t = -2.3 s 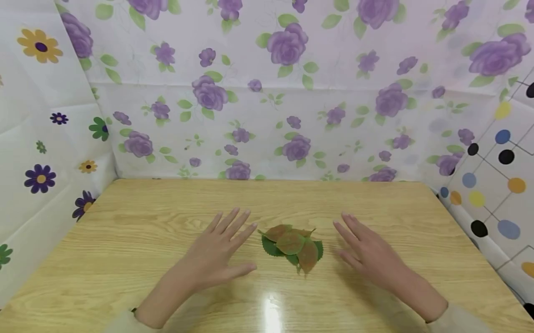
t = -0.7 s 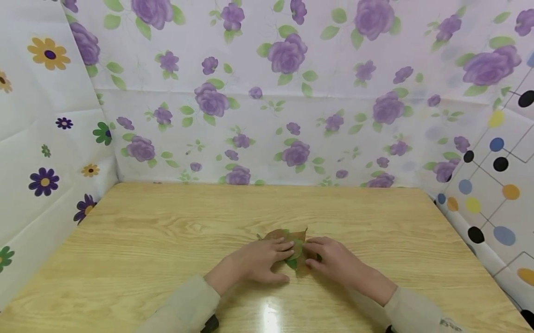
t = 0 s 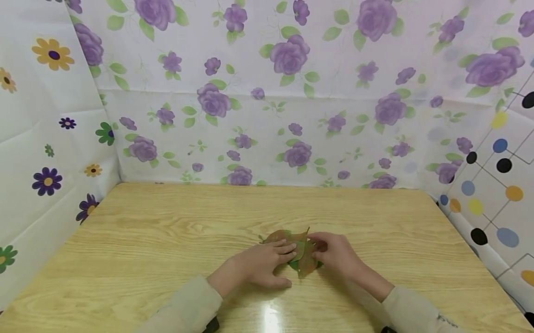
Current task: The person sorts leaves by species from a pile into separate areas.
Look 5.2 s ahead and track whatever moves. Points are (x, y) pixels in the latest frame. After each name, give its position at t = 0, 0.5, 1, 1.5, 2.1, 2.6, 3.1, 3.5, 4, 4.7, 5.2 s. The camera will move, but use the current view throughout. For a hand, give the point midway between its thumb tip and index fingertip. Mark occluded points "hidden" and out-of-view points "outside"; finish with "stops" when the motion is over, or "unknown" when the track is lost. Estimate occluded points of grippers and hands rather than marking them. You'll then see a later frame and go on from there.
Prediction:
orange-green leaf: (307, 262) (314, 257) (329, 233) (348, 222) (373, 226) (384, 229) (397, 229) (403, 231) stops
right hand: (306, 244) (310, 241) (326, 219) (343, 209) (368, 213) (380, 217) (393, 218) (400, 218) stops

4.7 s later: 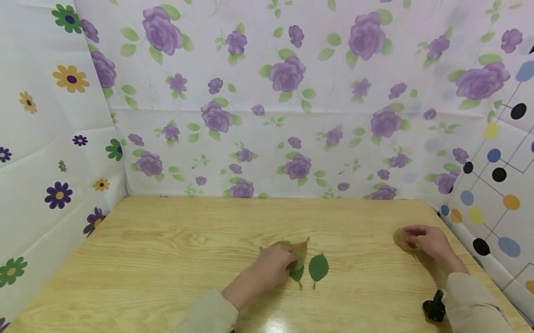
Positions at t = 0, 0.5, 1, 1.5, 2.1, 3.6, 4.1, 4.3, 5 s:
orange-green leaf: (296, 256) (292, 255) (287, 257) (296, 248) (319, 232) (380, 236) (382, 237) (381, 236) (387, 242)
left hand: (289, 261) (286, 254) (281, 247) (287, 238) (309, 225) (367, 231) (371, 234) stops

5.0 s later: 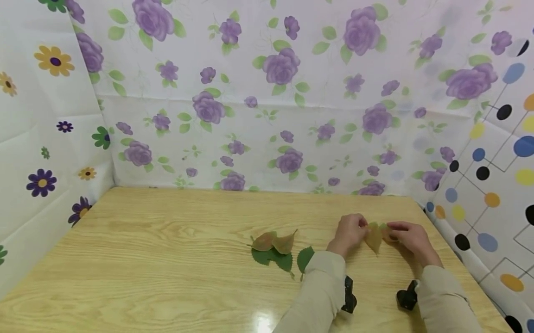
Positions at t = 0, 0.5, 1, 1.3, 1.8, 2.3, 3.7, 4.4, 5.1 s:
left hand: (362, 226) (368, 217) (371, 213) (337, 205) (279, 223) (264, 245) (263, 252) unknown
right hand: (382, 226) (383, 226) (383, 224) (385, 223) (387, 224) (387, 222) (302, 227) (284, 237) (288, 234)

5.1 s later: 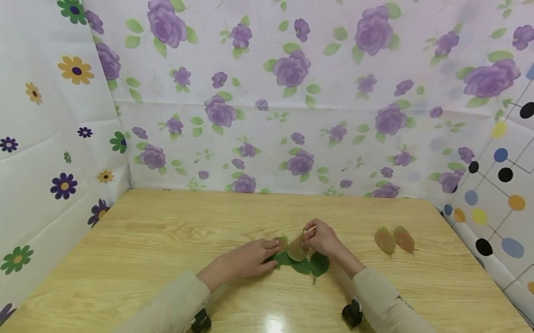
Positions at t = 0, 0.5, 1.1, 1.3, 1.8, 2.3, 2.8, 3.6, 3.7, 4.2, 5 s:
orange-green leaf: (297, 248) (296, 250) (299, 242) (303, 237) (332, 233) (358, 235) (367, 237) stops
right hand: (300, 237) (298, 238) (299, 231) (303, 226) (329, 219) (355, 223) (363, 227) stops

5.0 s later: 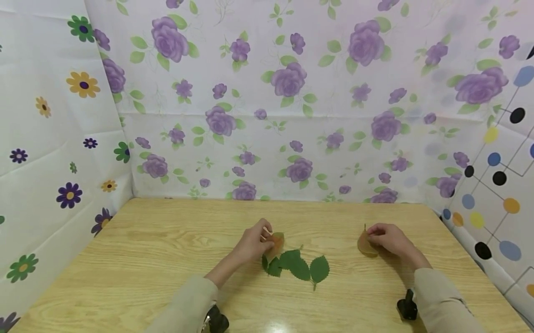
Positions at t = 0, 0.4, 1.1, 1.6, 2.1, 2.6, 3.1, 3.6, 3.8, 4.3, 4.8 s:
orange-green leaf: (275, 246) (289, 242) (322, 237) (337, 236) (346, 237) stops
left hand: (270, 236) (282, 234) (312, 232) (327, 230) (334, 233) (335, 234) (337, 234) (332, 227) (320, 231) (305, 234) (290, 239)
right hand: (361, 235) (361, 235) (361, 234) (361, 233) (361, 233) (361, 234) (361, 234) (361, 234) (361, 234) (361, 225) (333, 235)

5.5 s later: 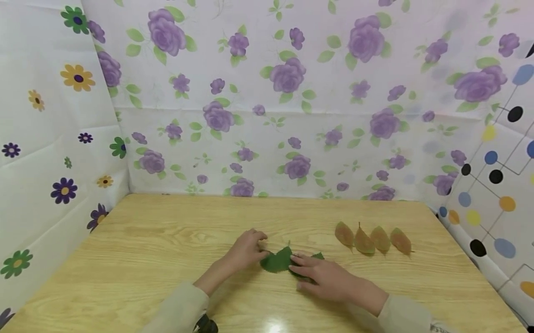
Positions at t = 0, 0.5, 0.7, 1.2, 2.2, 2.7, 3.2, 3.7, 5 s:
dark green serrated leaf: (270, 263) (271, 263) (272, 263) (275, 263) (259, 252) (235, 241) (204, 232) (195, 236) (192, 240)
left hand: (265, 245) (264, 248) (265, 251) (265, 256) (259, 240) (235, 228) (205, 220) (195, 225) (194, 230)

